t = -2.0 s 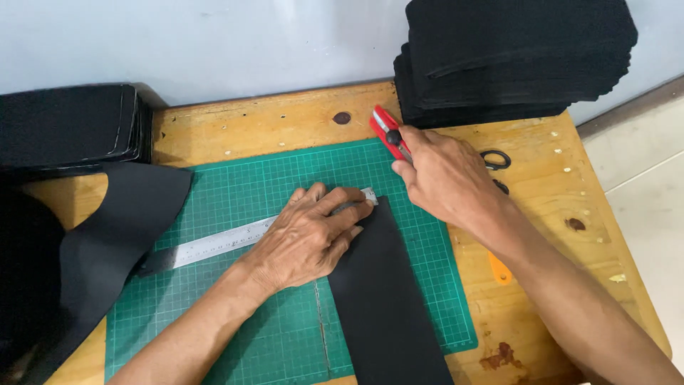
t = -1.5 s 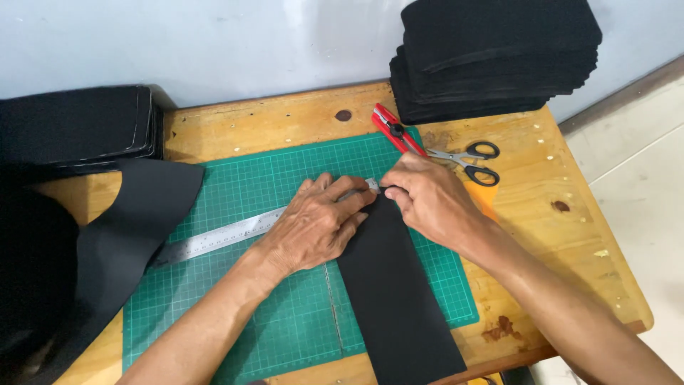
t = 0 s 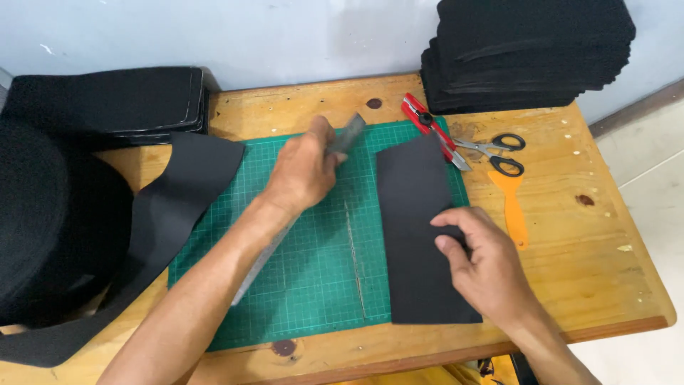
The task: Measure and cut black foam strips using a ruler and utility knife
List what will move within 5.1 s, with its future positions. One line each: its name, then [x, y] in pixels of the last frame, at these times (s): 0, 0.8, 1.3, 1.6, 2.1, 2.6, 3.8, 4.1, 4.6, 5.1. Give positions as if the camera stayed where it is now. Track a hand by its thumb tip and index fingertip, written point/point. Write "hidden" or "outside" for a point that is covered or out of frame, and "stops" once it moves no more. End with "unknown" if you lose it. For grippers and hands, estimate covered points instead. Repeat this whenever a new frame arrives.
black rectangular foam piece: [421, 235] [386, 229] [375, 224] [370, 223] [371, 213] [367, 204] [364, 201] [362, 197] [371, 198] [371, 198]
steel ruler: [296, 209] [362, 243] [362, 226] [358, 222] [363, 211] [369, 209] [363, 208] [373, 208] stops
left hand: [336, 156]/[328, 145] [352, 182]/[331, 143] [362, 176]/[346, 151] [337, 165]/[320, 148] [328, 157]/[311, 162] [339, 155]/[315, 126] [335, 190]/[347, 139] [340, 190]/[343, 136] [372, 207]/[365, 164] [379, 239]/[366, 162]
right hand: [443, 238]/[434, 223] [403, 237]/[394, 212] [381, 271]/[392, 229] [363, 344]/[368, 291] [368, 318]/[368, 297] [405, 283]/[419, 249] [362, 322]/[356, 288] [357, 316]/[379, 300] [384, 307]/[396, 295] [390, 309]/[411, 271]

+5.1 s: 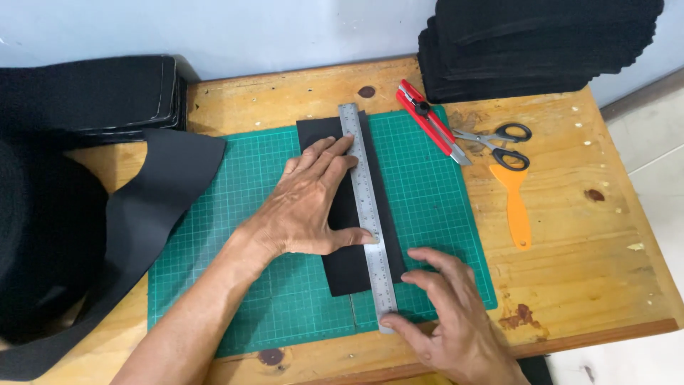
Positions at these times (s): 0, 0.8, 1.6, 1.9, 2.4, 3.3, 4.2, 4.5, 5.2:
steel ruler: [367, 214] [375, 218] [377, 228] stops
left hand: [372, 244]/[357, 159] [383, 255]/[364, 159] [383, 256]/[363, 159] [379, 242]/[357, 159] [381, 239]/[361, 148] [381, 246]/[357, 169] [388, 265]/[364, 166] [389, 262]/[363, 169] [385, 254]/[363, 169]
right hand: [383, 320]/[406, 279] [409, 282]/[408, 277] [412, 290]/[412, 289] [411, 256]/[412, 242] [372, 128]/[363, 114] [369, 128]/[361, 118] [408, 274]/[412, 285] [414, 273]/[409, 283] [384, 163]/[384, 148]

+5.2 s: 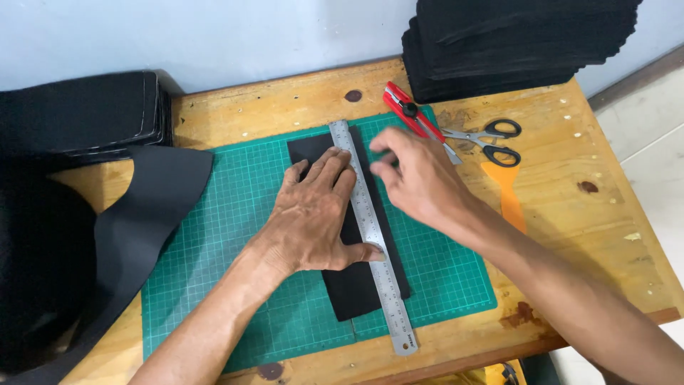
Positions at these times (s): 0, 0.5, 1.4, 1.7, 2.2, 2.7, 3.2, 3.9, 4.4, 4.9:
red utility knife: [420, 122] [420, 122] [420, 122] [420, 122] [420, 122] [420, 122] [408, 123] [471, 215] [389, 164] [379, 166]
left hand: [380, 258]/[352, 173] [378, 260]/[350, 178] [381, 260]/[344, 189] [379, 258]/[346, 188] stops
right hand: [372, 167]/[372, 152] [357, 129]/[352, 123] [361, 129]/[354, 120] [355, 142]/[346, 125] [408, 281]/[407, 287] [434, 172]/[429, 169] [407, 138]/[421, 126] [468, 237]/[469, 214] [384, 171]/[383, 131] [374, 178]/[376, 139]

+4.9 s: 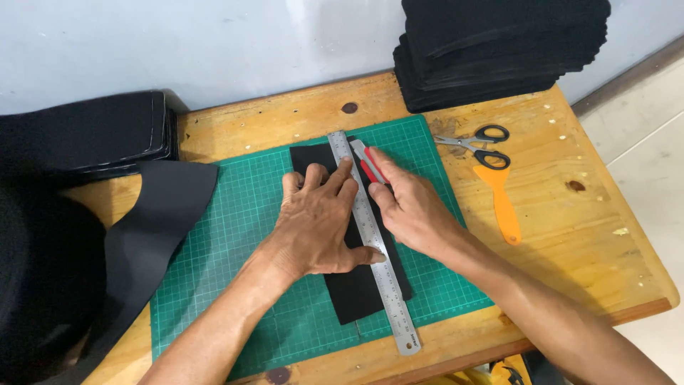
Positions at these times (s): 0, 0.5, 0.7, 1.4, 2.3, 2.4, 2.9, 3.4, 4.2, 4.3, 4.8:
red utility knife: [376, 173] [360, 169] [360, 170] [367, 190] [403, 283] [407, 294] [412, 311] [429, 341] [375, 172] [373, 171] [355, 167]
right hand: [373, 185]/[372, 148] [361, 188]/[362, 143] [363, 191]/[361, 144] [367, 207]/[364, 162] [404, 313]/[392, 254] [409, 327]/[395, 264] [431, 376]/[415, 302] outside/[426, 313] [367, 185]/[362, 147] [368, 185]/[364, 146] [359, 193]/[352, 151]

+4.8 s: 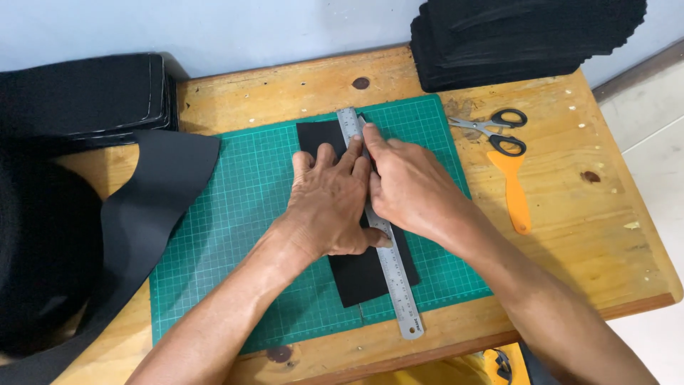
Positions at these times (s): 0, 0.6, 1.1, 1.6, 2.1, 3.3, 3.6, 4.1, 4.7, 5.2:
black rectangular foam piece: [362, 219] [362, 219] [362, 219] [362, 219] [362, 219] [362, 219] [362, 219] [362, 219] [362, 219] [343, 215]
red utility knife: [368, 144] [402, 227] [414, 272] [424, 314] [464, 202] [469, 193] [469, 193] [469, 193] [469, 193] [460, 168]
thin black foam offcut strip: hidden hidden [393, 205] [393, 205] [393, 205] [383, 205] [387, 197] [546, 154] [552, 175] [552, 175]
left hand: [387, 246]/[360, 176] [390, 244]/[362, 168] [391, 247]/[362, 162] [390, 247]/[363, 164] [389, 247]/[362, 168] [388, 247]/[356, 181] [388, 246]/[355, 184] [389, 247]/[356, 175] [388, 232]/[352, 163] [335, 175]/[301, 123]
right hand: [372, 171]/[366, 126] [399, 244]/[393, 191] [426, 328]/[410, 261] outside/[428, 313] [460, 230]/[465, 177] [384, 177]/[387, 162] [388, 185]/[387, 178] [554, 131]/[534, 130] [487, 149]/[494, 152] [445, 173]/[459, 147]

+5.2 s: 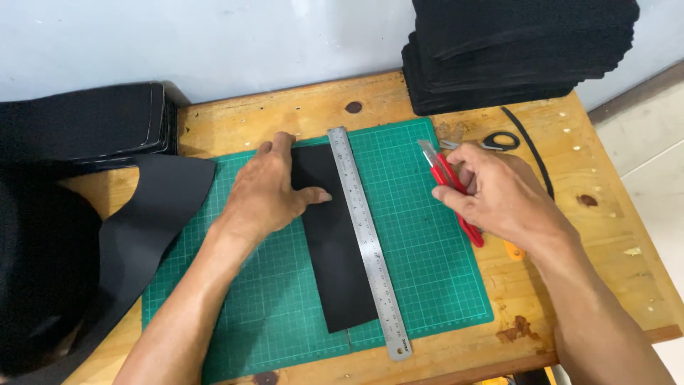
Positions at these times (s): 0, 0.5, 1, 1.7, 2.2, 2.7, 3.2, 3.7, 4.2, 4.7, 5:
black rectangular foam piece: [333, 237] [336, 237] [312, 211] [309, 217] [305, 216] [297, 218] [297, 212] [295, 209] [256, 167] [282, 194] [280, 245]
orange plastic scraper: [513, 249] [513, 249] [517, 223] [510, 251] [495, 291] [501, 331] [350, 376] [344, 302] [337, 213] [347, 170] [276, 211]
left hand: [327, 197]/[294, 146] [317, 176]/[314, 175] [289, 158]/[285, 156] [283, 170]/[250, 165] [280, 181]/[271, 159] [275, 182]/[266, 157] [279, 176]/[262, 153] [281, 176]/[263, 154] [234, 136]/[218, 141] [299, 227]/[302, 217] [296, 297]/[296, 290]
right hand: [436, 195]/[450, 169] [492, 153]/[495, 153] [501, 202]/[510, 192] [518, 235]/[528, 212] [533, 302]/[509, 268] [547, 356]/[527, 317] [462, 328]/[433, 334] [315, 297]/[323, 311] [457, 173]/[446, 173] [452, 161]/[437, 117] [400, 190]/[389, 151]

